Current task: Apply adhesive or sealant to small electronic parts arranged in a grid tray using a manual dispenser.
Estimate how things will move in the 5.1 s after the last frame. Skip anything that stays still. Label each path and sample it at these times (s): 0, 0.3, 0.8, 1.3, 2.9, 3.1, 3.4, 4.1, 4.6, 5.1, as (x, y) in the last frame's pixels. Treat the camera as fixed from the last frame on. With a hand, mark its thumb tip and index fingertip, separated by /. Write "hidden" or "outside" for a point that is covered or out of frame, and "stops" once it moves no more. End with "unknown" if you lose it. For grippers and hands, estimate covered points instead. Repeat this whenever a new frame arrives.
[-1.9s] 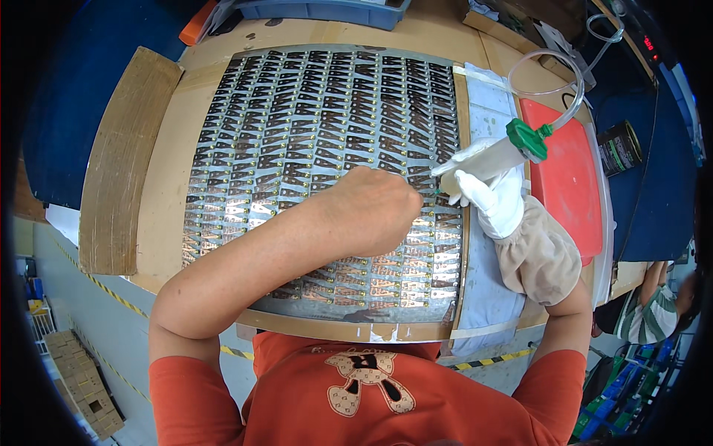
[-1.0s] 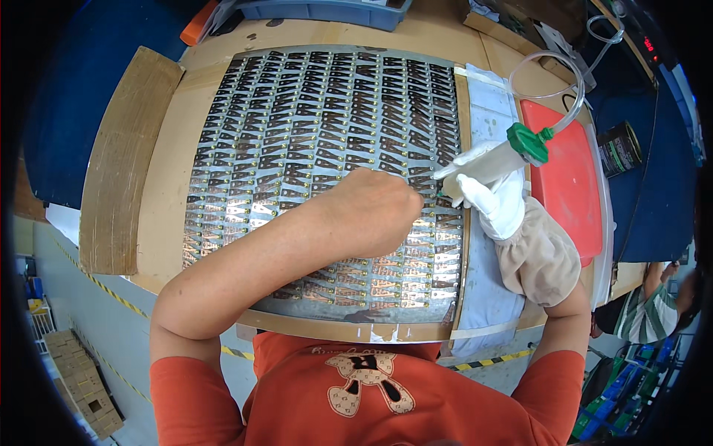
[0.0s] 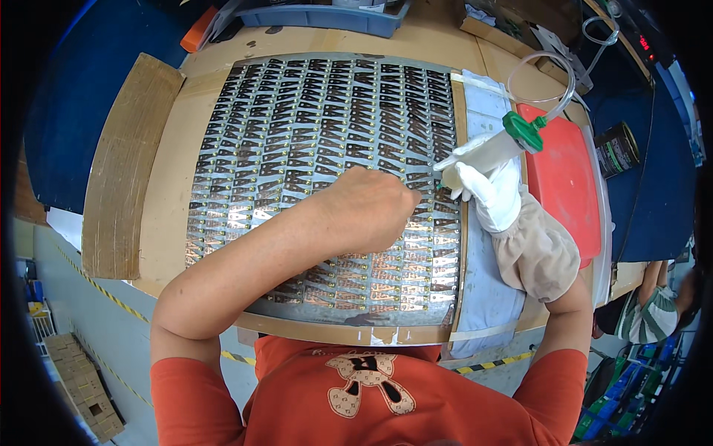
glue syringe with green cap: (492, 152) (492, 151) (491, 152) (492, 152) (487, 143) (492, 143) (491, 145) (488, 133) stops
right hand: (457, 170)/(461, 151) (457, 167)/(460, 150) (455, 170)/(461, 151) (457, 170)/(461, 152) (453, 162)/(457, 144) (457, 161)/(461, 144) (455, 164)/(459, 145) (454, 151)/(458, 133) (459, 147)/(460, 133) (459, 147)/(459, 134)

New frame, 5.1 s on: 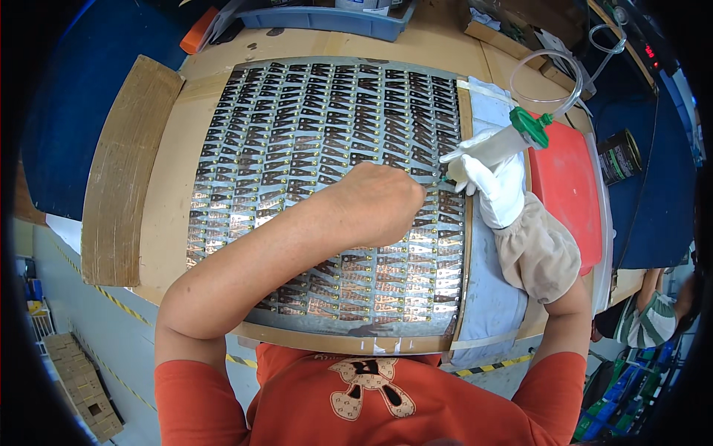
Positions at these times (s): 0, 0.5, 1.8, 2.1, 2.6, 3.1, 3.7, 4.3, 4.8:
glue syringe with green cap: (498, 145) (498, 144) (497, 136) (497, 138) (497, 137) (493, 135) (496, 130) stops
left hand: (400, 206)/(409, 191) (400, 206)/(409, 192) (401, 193)/(405, 182) (401, 193)/(405, 183) (403, 194)/(405, 183) (402, 193)/(405, 181) (401, 187)/(410, 174) (401, 180)/(410, 165) (397, 181)/(394, 180)
right hand: (466, 158)/(466, 144) (464, 160)/(467, 142) (462, 152)/(467, 134) (462, 153)/(467, 136) (463, 153)/(468, 136) (460, 152)/(464, 134) (466, 139)/(467, 125) stops

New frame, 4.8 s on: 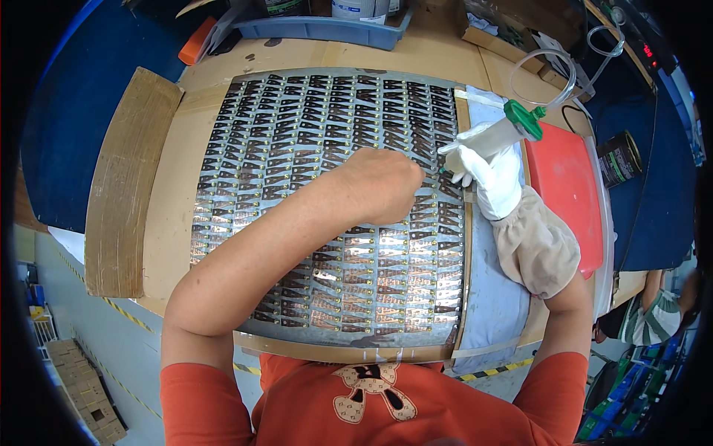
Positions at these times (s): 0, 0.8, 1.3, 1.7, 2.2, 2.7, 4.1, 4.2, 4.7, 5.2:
glue syringe with green cap: (495, 137) (492, 138) (495, 131) (491, 130) (491, 130) (490, 130) (490, 121) stops
left hand: (396, 193)/(393, 192) (398, 193)/(403, 182) (401, 191)/(409, 176) (402, 185)/(411, 168) (401, 183)/(410, 168) (400, 184)/(409, 169) (399, 184)/(406, 169) (400, 183)/(409, 167) (400, 174)/(411, 158) (399, 174)/(409, 159)
right hand: (461, 150)/(462, 135) (458, 154)/(461, 136) (463, 145)/(464, 132) (459, 146)/(461, 131) (457, 145)/(460, 132) (457, 145)/(460, 130) (457, 136)/(459, 121) stops

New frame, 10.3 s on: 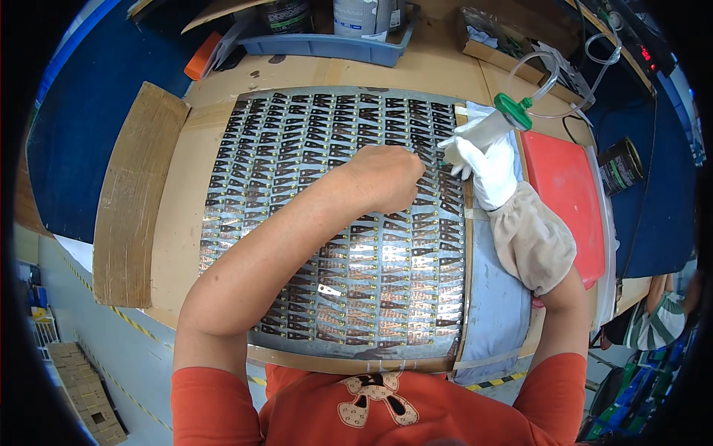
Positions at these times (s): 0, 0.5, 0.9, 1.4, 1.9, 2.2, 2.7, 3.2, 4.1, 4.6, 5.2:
glue syringe with green cap: (488, 129) (487, 122) (487, 123) (487, 124) (483, 124) (486, 123) (484, 123) (483, 123) (488, 114) stops
right hand: (456, 144)/(459, 132) (455, 136)/(458, 124) (453, 139)/(459, 124) (453, 139)/(458, 124) (450, 139)/(454, 127) (454, 138)/(458, 125) (451, 137)/(456, 126) (452, 137)/(454, 126) (456, 126)/(461, 114) (454, 130)/(458, 118) (452, 131)/(455, 119)

